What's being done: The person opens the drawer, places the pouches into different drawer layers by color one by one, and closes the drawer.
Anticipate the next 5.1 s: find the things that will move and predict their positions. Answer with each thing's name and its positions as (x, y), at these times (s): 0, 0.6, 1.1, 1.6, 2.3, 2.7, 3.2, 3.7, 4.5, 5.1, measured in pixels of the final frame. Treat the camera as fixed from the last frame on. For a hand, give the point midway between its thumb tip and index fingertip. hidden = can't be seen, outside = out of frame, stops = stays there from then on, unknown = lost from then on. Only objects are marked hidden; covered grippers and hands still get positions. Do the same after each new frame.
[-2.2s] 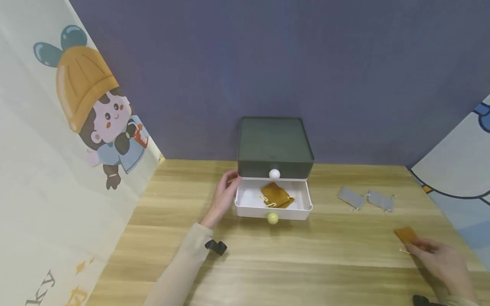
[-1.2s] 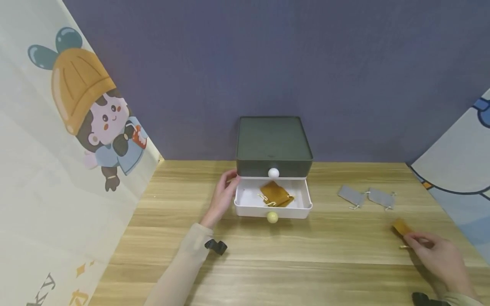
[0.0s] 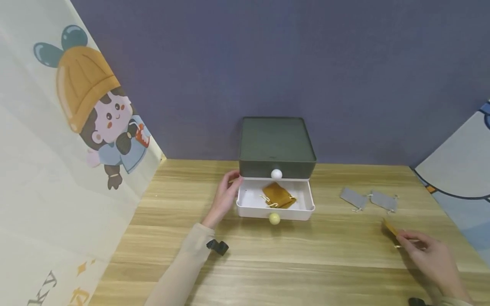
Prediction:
mustard-brown drawstring pouch: (392, 228) (393, 230) (390, 229) (382, 226) (365, 222) (354, 220) (349, 217) (340, 210) (328, 205) (313, 200)
right hand: (405, 237) (405, 238) (403, 238) (396, 234) (377, 232) (366, 228) (361, 225) (353, 219) (342, 213) (326, 207)

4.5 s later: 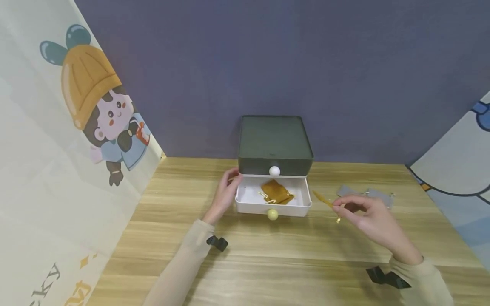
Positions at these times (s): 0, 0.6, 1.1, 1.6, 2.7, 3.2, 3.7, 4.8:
mustard-brown drawstring pouch: (325, 201) (311, 196) (291, 195) (281, 193) (273, 188) (272, 194) (274, 189) (274, 189)
right hand: (338, 208) (323, 203) (303, 200) (292, 195) (281, 189) (281, 190) (284, 194) (282, 211)

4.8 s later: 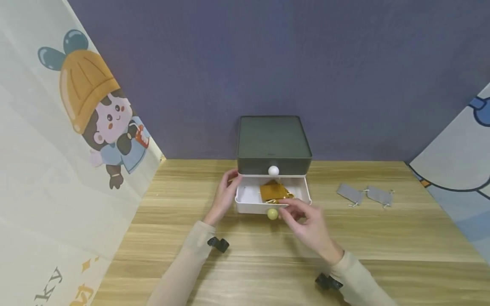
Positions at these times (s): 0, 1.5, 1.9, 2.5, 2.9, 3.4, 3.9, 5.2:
white drawer with yellow knob: (273, 197) (274, 195) (273, 195) (274, 194) (274, 193) (274, 191) (273, 190) (273, 186)
right hand: (282, 211) (276, 215) (276, 214) (276, 211) (276, 209) (276, 207) (276, 204) (274, 197)

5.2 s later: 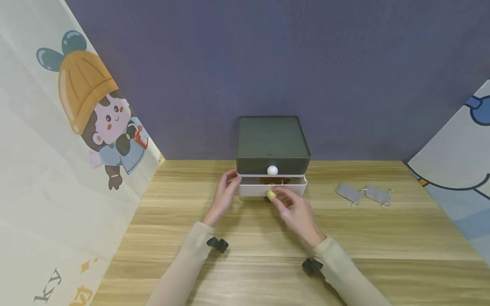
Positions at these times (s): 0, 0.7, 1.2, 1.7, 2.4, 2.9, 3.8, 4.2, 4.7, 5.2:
right hand: (274, 197) (273, 192) (272, 190) (272, 188) (274, 188) (271, 200) (270, 201) (270, 203) (270, 206) (270, 210)

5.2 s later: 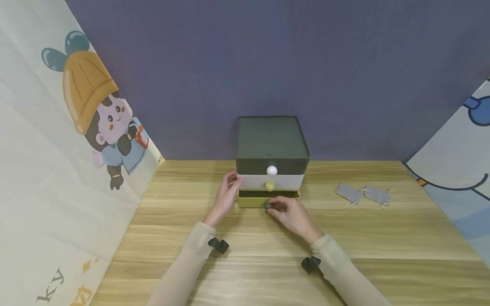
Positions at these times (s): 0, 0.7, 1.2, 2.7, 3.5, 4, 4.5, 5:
yellow-green drawer with dark knob: (269, 200) (269, 201) (269, 204) (269, 208) stops
right hand: (270, 209) (271, 215) (271, 219) (272, 228) (272, 231) (276, 230) (284, 227) (294, 225)

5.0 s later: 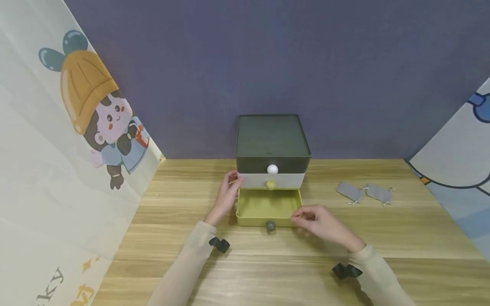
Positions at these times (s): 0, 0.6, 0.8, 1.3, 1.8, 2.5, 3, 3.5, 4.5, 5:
right hand: (295, 224) (304, 215) (307, 213) (319, 205) (331, 197) (343, 191) (353, 190) (359, 192) (356, 202) (355, 204)

